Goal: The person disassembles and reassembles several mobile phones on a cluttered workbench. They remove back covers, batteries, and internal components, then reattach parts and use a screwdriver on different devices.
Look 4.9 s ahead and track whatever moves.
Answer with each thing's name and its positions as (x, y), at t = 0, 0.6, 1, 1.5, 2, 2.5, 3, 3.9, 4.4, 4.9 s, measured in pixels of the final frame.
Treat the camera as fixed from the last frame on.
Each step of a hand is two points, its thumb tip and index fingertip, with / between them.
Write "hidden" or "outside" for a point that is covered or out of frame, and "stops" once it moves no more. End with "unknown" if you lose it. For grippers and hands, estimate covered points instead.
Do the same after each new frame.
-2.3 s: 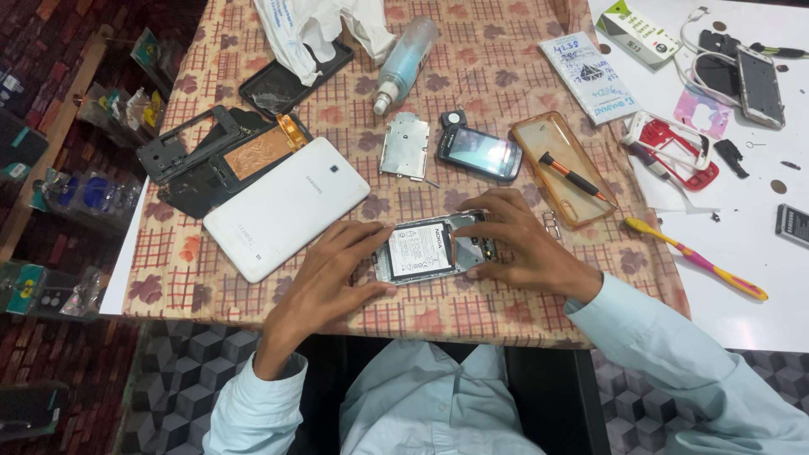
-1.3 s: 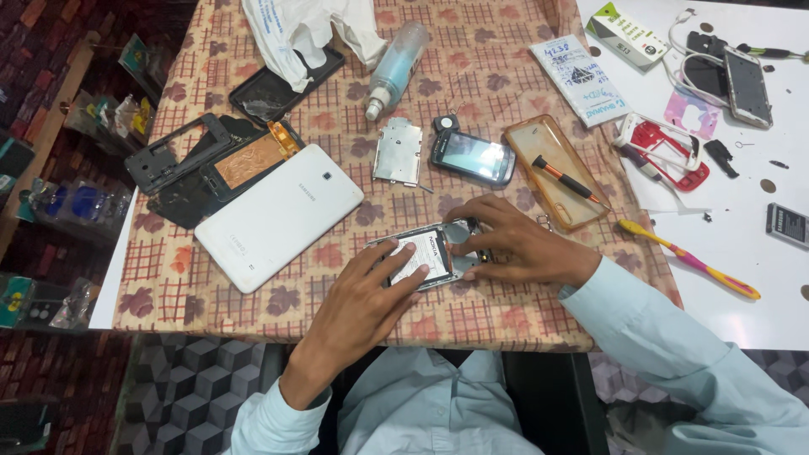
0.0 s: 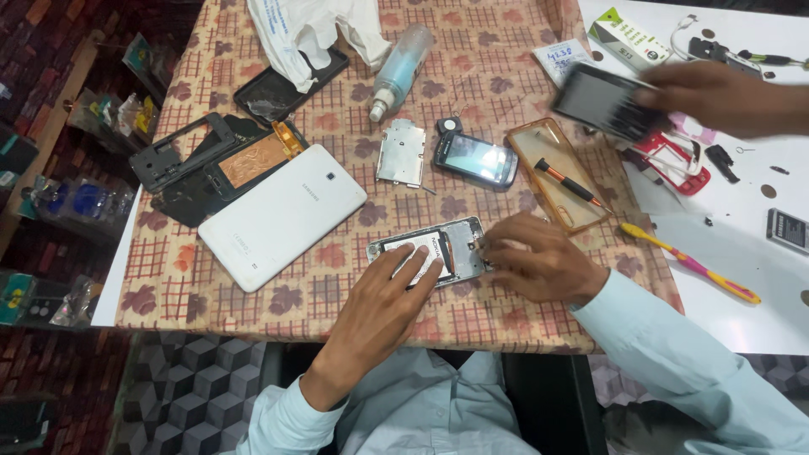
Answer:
smartphone with green-labelled battery: hidden (453, 109) (453, 109) (453, 109) (453, 109) (453, 109) (454, 129) (455, 163) (461, 170) (470, 198)
black phone back cover: hidden hidden hidden hidden hidden hidden hidden (457, 161) (464, 168) (472, 196)
silver metal shield plate: (401, 153) (401, 153) (401, 153) (401, 153) (401, 153) (401, 153) (401, 153) (392, 156) (396, 158) (405, 186)
left hand: (414, 298)/(433, 261) (431, 293)/(441, 253) (427, 293)/(439, 253) (422, 292)/(435, 252) (423, 290)/(432, 250) (420, 289)/(427, 250) (417, 296)/(415, 256) (417, 294)/(415, 255) (419, 293)/(417, 256) (410, 296)/(410, 260)
right hand: (487, 279)/(485, 258) (490, 286)/(484, 274) (493, 280)/(483, 269) (482, 287)/(486, 275) (482, 284)/(478, 262) (473, 290)/(459, 246) (471, 284)/(449, 255) (466, 190)/(468, 141) (468, 196)/(472, 154) (480, 226)/(485, 181)

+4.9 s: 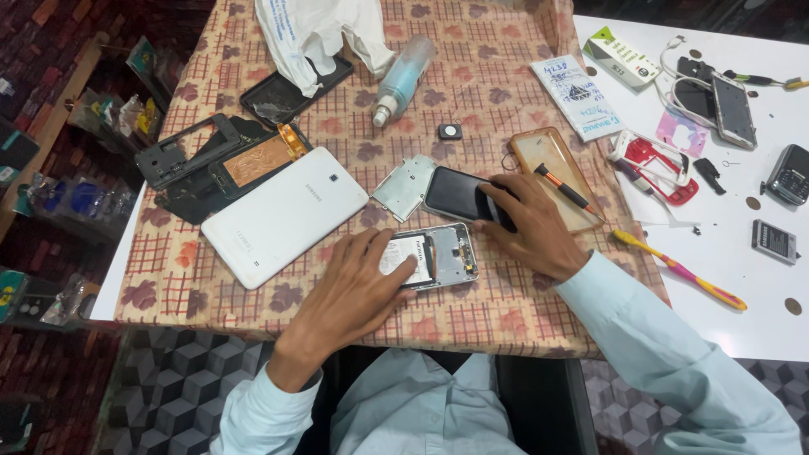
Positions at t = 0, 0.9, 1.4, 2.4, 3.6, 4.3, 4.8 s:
opened phone with white battery: (416, 259) (390, 192) stops
smartphone with green-labelled battery: (470, 198) (480, 265) (468, 268) (452, 255) (429, 259) stops
black phone back cover: (470, 198) (480, 263) (468, 267) (452, 248) hidden hidden hidden
silver metal shield plate: (406, 187) (406, 220) stops
left hand: (409, 293)/(410, 258) (396, 223)/(392, 189) (458, 302)/(461, 242) (430, 266)/(436, 240) (410, 301)/(398, 229) (406, 290)/(412, 242) (418, 301)/(410, 240)
right hand: (478, 227)/(484, 185) (489, 295)/(485, 244) (520, 265)/(518, 233) (492, 256)/(479, 236) (462, 278)/(456, 229) (461, 283)/(465, 243) (466, 308)/(451, 234)

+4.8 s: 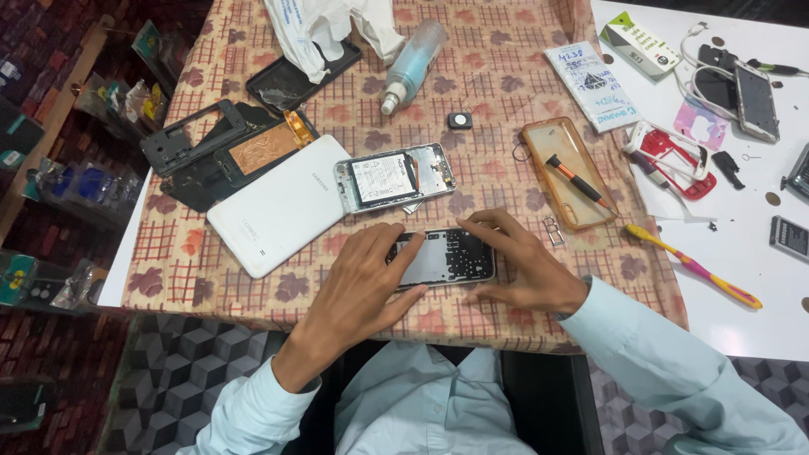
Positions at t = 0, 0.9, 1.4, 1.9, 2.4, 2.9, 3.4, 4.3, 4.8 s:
smartphone with green-labelled battery: (440, 257) (447, 258) (437, 239) (433, 235) (437, 252) (437, 256) (439, 256) (432, 245) (437, 247)
orange and black screwdriver: (580, 183) (580, 183) (580, 183) (580, 183) (580, 183) (580, 183) (587, 177) (590, 164) (557, 183)
left hand: (424, 292)/(418, 230) (418, 273)/(410, 251) (398, 252)/(397, 221) (410, 276)/(397, 204) (413, 288)/(395, 227) (415, 296)/(400, 234) (415, 294)/(404, 236) (396, 232)/(398, 230) (414, 271)/(402, 229)
right hand: (473, 301)/(460, 225) (482, 264)/(476, 238) (478, 240)/(477, 210) (476, 261)/(471, 199) (481, 278)/(470, 217) (525, 242)/(524, 217) (567, 210)/(564, 192) (584, 168)/(594, 127) (553, 189)/(591, 156)

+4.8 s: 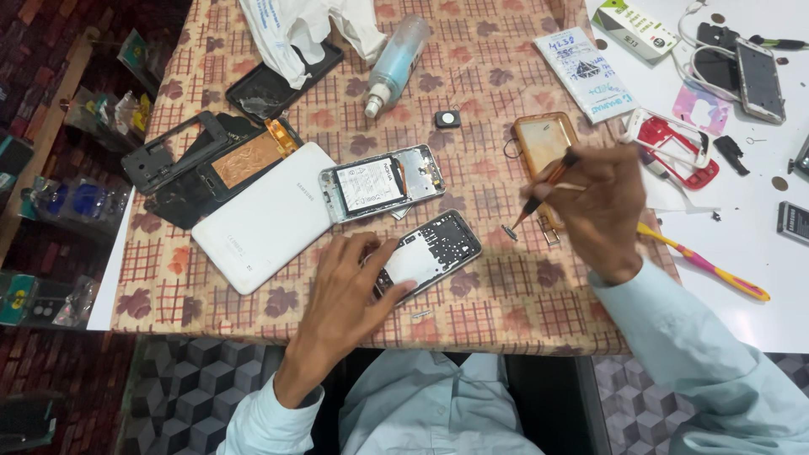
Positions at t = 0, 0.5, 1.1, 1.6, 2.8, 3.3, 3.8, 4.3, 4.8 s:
smartphone with green-labelled battery: (427, 255) (420, 260) (422, 260) (420, 261) (424, 260) (419, 259) (415, 265) (443, 259) (439, 262)
orange and black screwdriver: (544, 187) (504, 231) (531, 206) (573, 163) (569, 252) (577, 231) (578, 222) (579, 212) (581, 201)
left hand: (405, 282)/(391, 240) (404, 309)/(387, 244) (400, 309)/(385, 241) (399, 308)/(384, 242) (402, 309)/(387, 243) (400, 307)/(383, 243) (398, 307)/(383, 240) (401, 296)/(395, 251) (416, 304)/(411, 252)
right hand: (543, 190)/(580, 155) (499, 252)/(524, 204) (523, 228)/(557, 170) (565, 190)/(601, 118) (581, 252)/(572, 238) (591, 238)/(583, 221) (450, 289)/(406, 227) (470, 291)/(454, 249) (475, 284)/(448, 251)

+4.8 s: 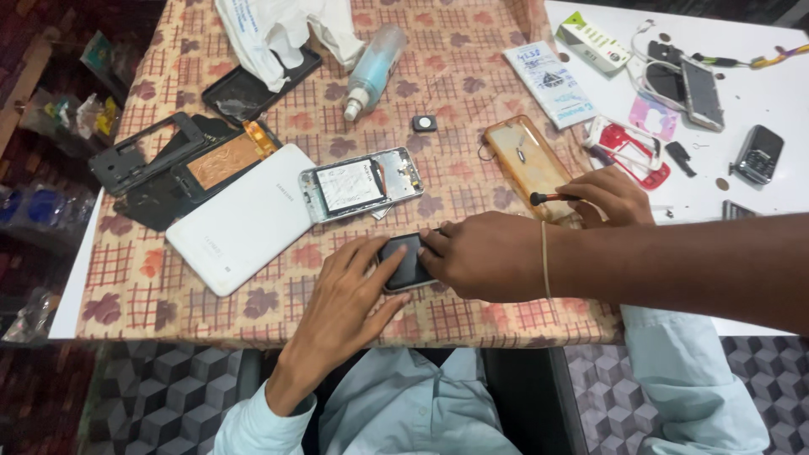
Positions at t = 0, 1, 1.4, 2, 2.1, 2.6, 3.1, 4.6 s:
smartphone with green-labelled battery: (427, 258) (439, 256) (437, 258) (435, 259) (436, 260) (436, 260) (439, 260) (455, 275)
black phone back cover: (420, 259) (439, 256) (437, 258) (435, 259) (436, 260) (430, 254) (325, 263) (334, 263)
orange and black screwdriver: (560, 197) (573, 181) (573, 189) stops
left hand: (404, 298)/(400, 248) (414, 291)/(408, 234) (414, 290)/(410, 235) (415, 291)/(413, 237) (415, 293)/(412, 232) (404, 289)/(402, 221) (322, 263)/(314, 246) (455, 326)/(429, 265)
right hand: (461, 279)/(435, 248) (580, 192)/(574, 172) (464, 291)/(440, 247) (475, 280)/(438, 238) (473, 278)/(435, 236) (460, 284)/(429, 228) (475, 296)/(447, 229) (494, 266)/(443, 239)

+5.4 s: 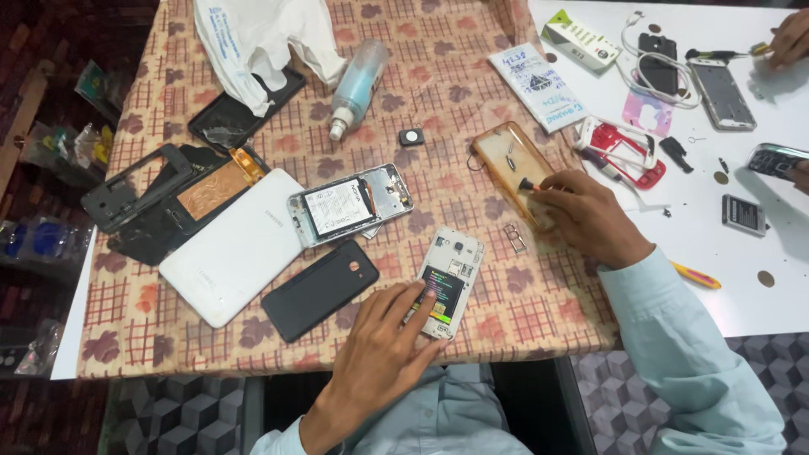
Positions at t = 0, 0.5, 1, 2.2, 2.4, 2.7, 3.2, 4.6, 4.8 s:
orange and black screwdriver: (546, 192) (544, 256) (526, 221) (469, 195) (468, 195) (467, 196) (551, 152) (543, 181) (543, 181)
left hand: (441, 345)/(428, 296) (442, 347)/(431, 295) (444, 350)/(428, 296) (450, 346)/(430, 296) (451, 348)/(429, 296) (450, 347)/(430, 297) (446, 324)/(442, 267) (438, 360)/(414, 266) (441, 360)/(418, 267)
right hand: (549, 213)/(538, 193) (544, 258)/(553, 220) (512, 244)/(543, 190) (458, 212)/(484, 170) (458, 212)/(483, 169) (458, 213)/(481, 169) (536, 181)/(573, 109) (440, 339)/(449, 271) (441, 337)/(448, 267)

